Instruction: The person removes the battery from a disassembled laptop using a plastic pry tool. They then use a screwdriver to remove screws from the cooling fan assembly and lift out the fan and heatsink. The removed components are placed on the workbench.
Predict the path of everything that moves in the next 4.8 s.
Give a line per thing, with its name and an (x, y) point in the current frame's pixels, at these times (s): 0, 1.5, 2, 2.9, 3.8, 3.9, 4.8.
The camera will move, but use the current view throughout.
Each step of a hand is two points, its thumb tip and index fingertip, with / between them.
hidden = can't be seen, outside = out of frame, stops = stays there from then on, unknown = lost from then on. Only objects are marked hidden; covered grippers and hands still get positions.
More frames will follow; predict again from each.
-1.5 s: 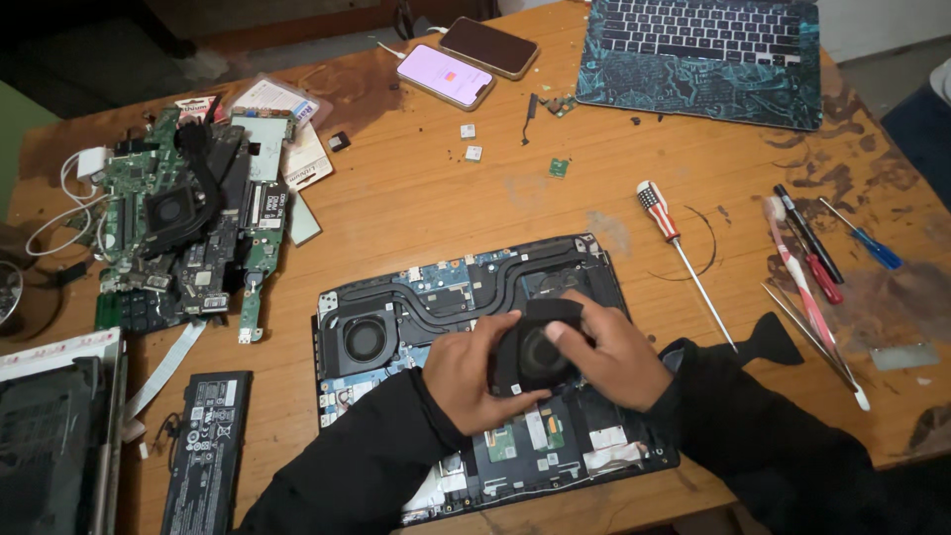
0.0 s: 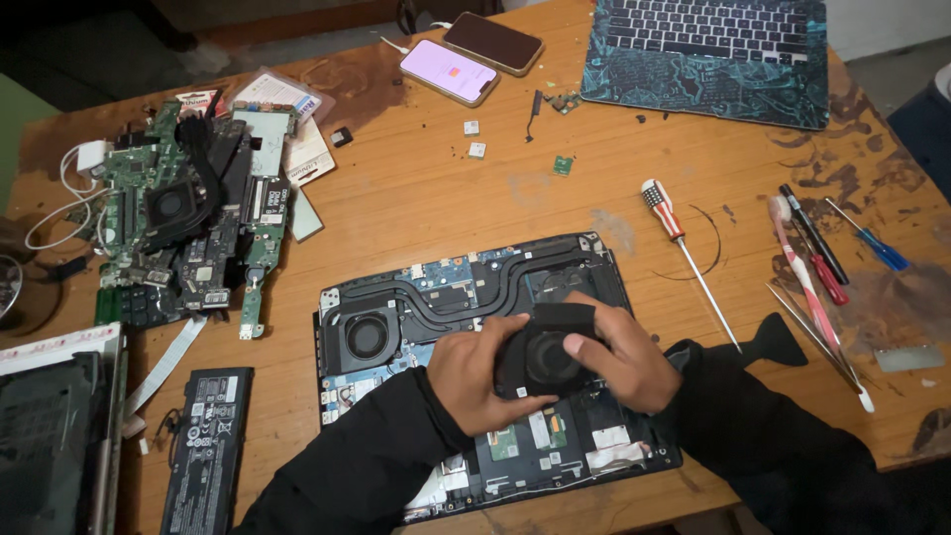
small black cooling fan: (544, 354) (544, 356) (547, 350) (545, 350) (401, 235) (354, 214) (237, 447)
left hand: (551, 400)/(523, 317) (547, 401)/(525, 320) (547, 396)/(522, 316) (545, 388)/(519, 317) (429, 279)/(359, 222) (385, 270)/(315, 207) (230, 495)/(201, 411)
right hand: (569, 342)/(557, 340) (560, 354)/(554, 336) (551, 364)/(546, 307) (546, 363)/(541, 301) (630, 266)/(629, 259) (618, 279)/(617, 271) (561, 343)/(562, 335)

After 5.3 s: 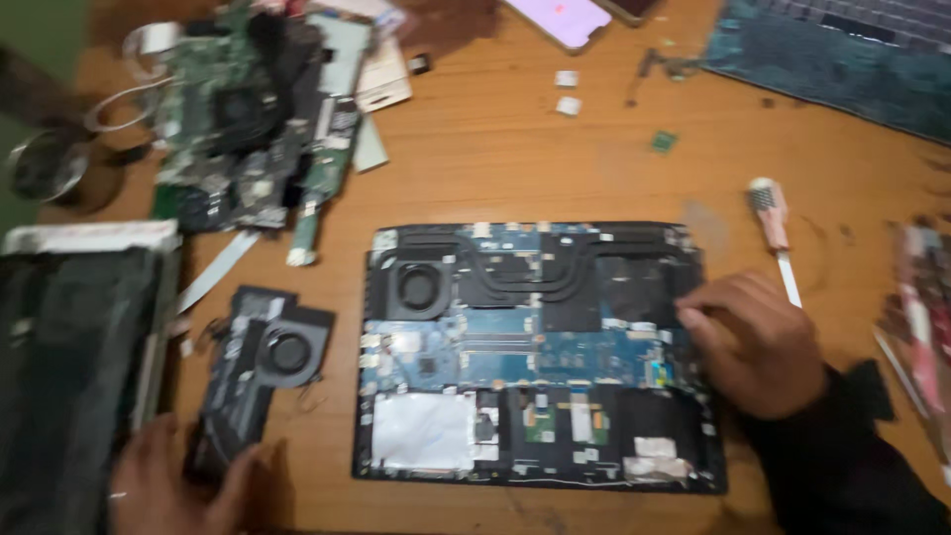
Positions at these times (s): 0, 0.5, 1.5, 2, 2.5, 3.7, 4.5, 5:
black flat display cable: hidden hidden hidden hidden hidden hidden (762, 158) (736, 138)
left hand: (249, 452)/(165, 418) (246, 454)/(170, 440) (284, 412)/(205, 390) (275, 403)/(217, 372) (344, 366)/(288, 318) (650, 288)/(646, 283) (592, 189)/(594, 153) (340, 238)/(317, 191)
right hand: (689, 312)/(690, 301) (658, 323)/(661, 315) (642, 325)/(649, 315) (666, 324)/(670, 317) (711, 267)/(714, 261) (667, 288)/(677, 279) (703, 228)/(705, 174) (660, 242)/(676, 183)

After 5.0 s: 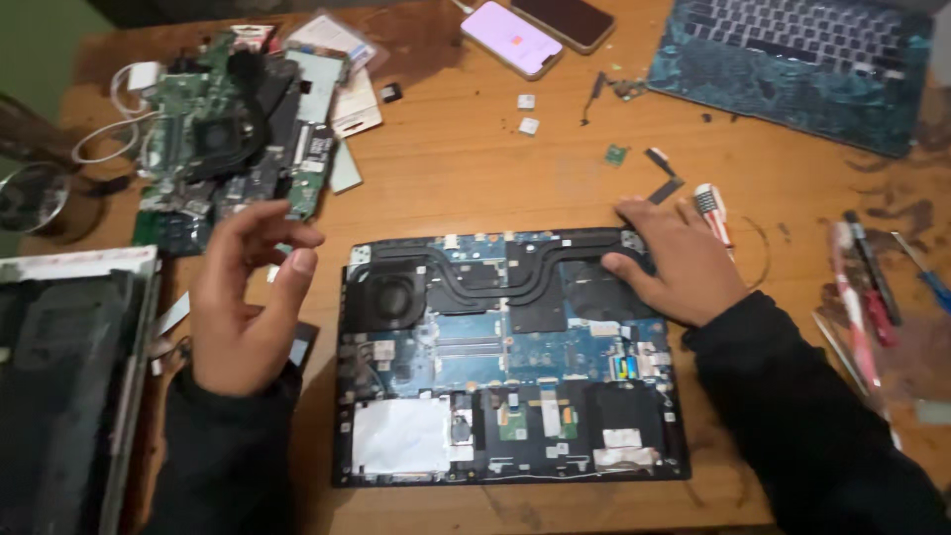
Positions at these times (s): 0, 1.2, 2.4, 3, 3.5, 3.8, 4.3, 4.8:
heatsink assembly with fan: (490, 287) (470, 277) (480, 274) stops
left hand: (310, 253)/(288, 211) (376, 332)/(357, 259) (376, 329)/(357, 266) (375, 329)/(352, 264) (374, 329)/(354, 264) (374, 331)/(353, 264) (427, 360)/(413, 287) (496, 418)/(499, 349)
right hand: (610, 257)/(621, 203) (611, 259)/(622, 238) (610, 257)/(614, 224) stops

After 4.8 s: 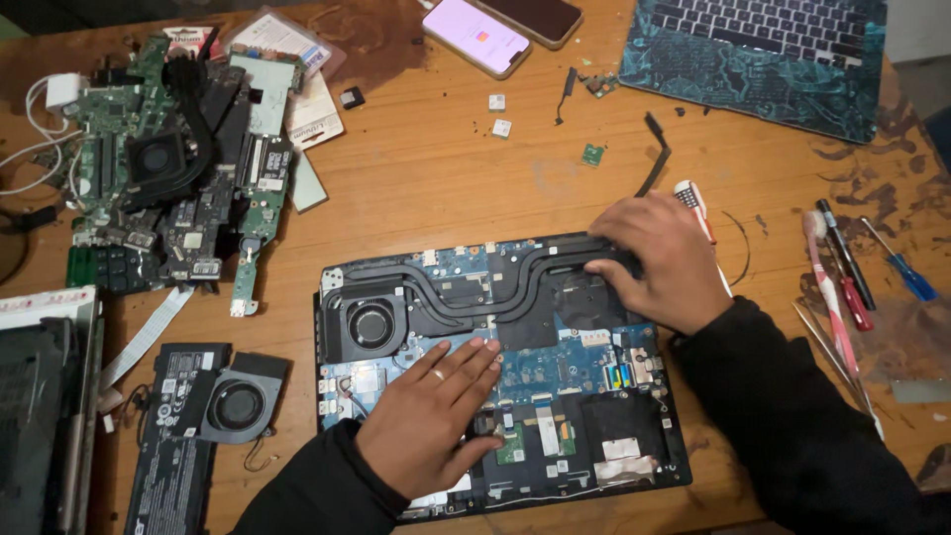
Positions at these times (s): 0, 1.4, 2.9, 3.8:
heatsink assembly with fan: (473, 302) (472, 303) (408, 313) (430, 315)
left hand: (495, 445)/(492, 370) (499, 446)/(490, 360) (334, 393)/(379, 375) (352, 416)/(409, 350)
right hand: (589, 266)/(597, 233) (599, 263)/(608, 231) (582, 362)/(564, 357) (540, 390)/(566, 348)

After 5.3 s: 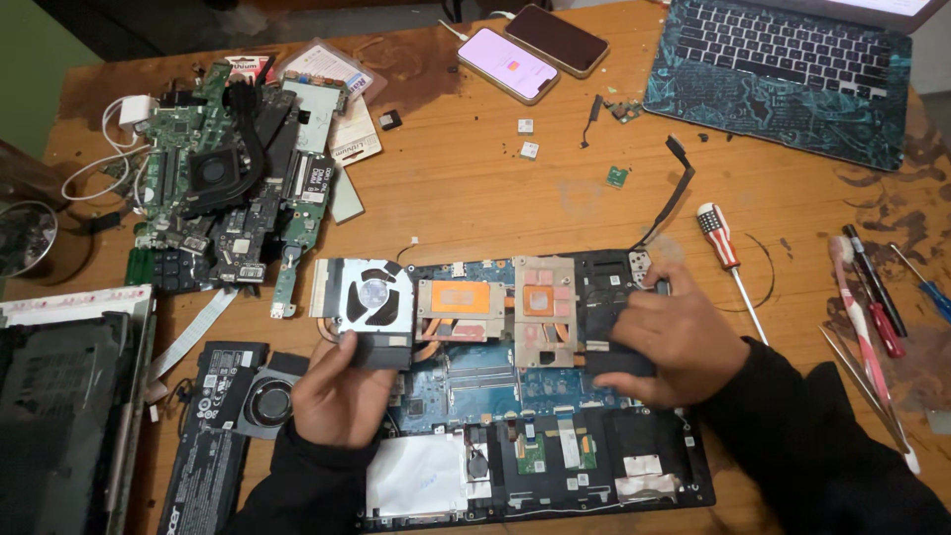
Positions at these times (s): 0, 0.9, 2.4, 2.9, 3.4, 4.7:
heatsink assembly with fan: (483, 312) (494, 311) (488, 287) stops
left hand: (345, 334)/(372, 293) (384, 351)/(391, 307) (366, 330)/(382, 291) (365, 329)/(375, 289) (361, 328)/(373, 286) (357, 330)/(378, 296)
right hand: (602, 385)/(622, 345) (605, 373)/(620, 330) (689, 268)/(687, 210) (703, 257)/(686, 214) (662, 277)/(677, 219) (670, 277)/(683, 231)

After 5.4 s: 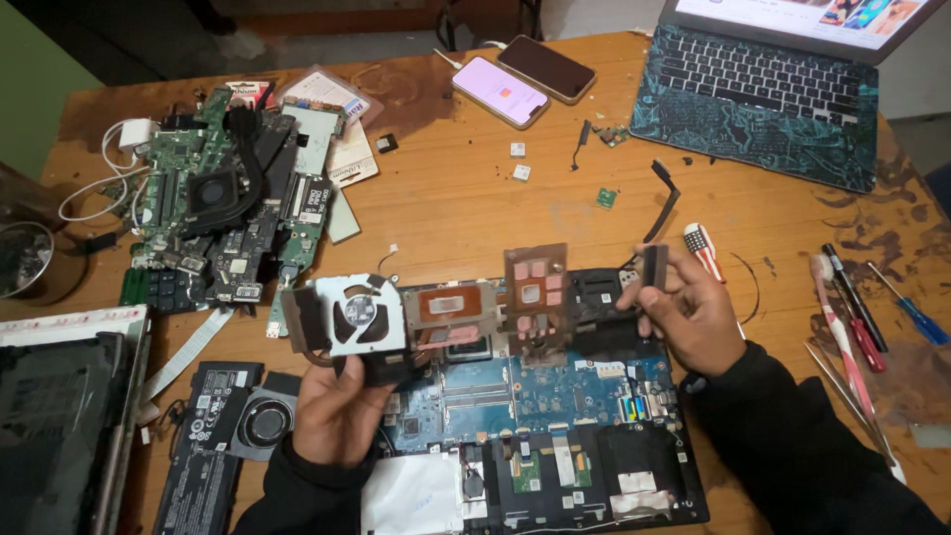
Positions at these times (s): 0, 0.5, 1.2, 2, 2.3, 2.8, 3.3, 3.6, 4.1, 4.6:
heatsink assembly with fan: (478, 309) (483, 315) (484, 316) (496, 337) (505, 340) (509, 328) (506, 327) (503, 325) (489, 333) (493, 332)
left hand: (353, 358)/(374, 322) (361, 366)/(385, 335) (360, 367)/(382, 337) (392, 404)/(394, 364) (402, 430)/(407, 368) (325, 396)/(373, 309) (358, 385)/(365, 301) (361, 397)/(346, 299) (391, 436)/(326, 306) (400, 430)/(336, 312)
right hand: (646, 290)/(639, 253) (648, 286)/(645, 250) (648, 289)/(647, 251) (672, 284)/(680, 265) (681, 284)/(695, 272) (699, 281)/(722, 274) (696, 288)/(721, 279) (678, 279)/(697, 263) (665, 278)/(683, 246) (656, 282)/(679, 247)

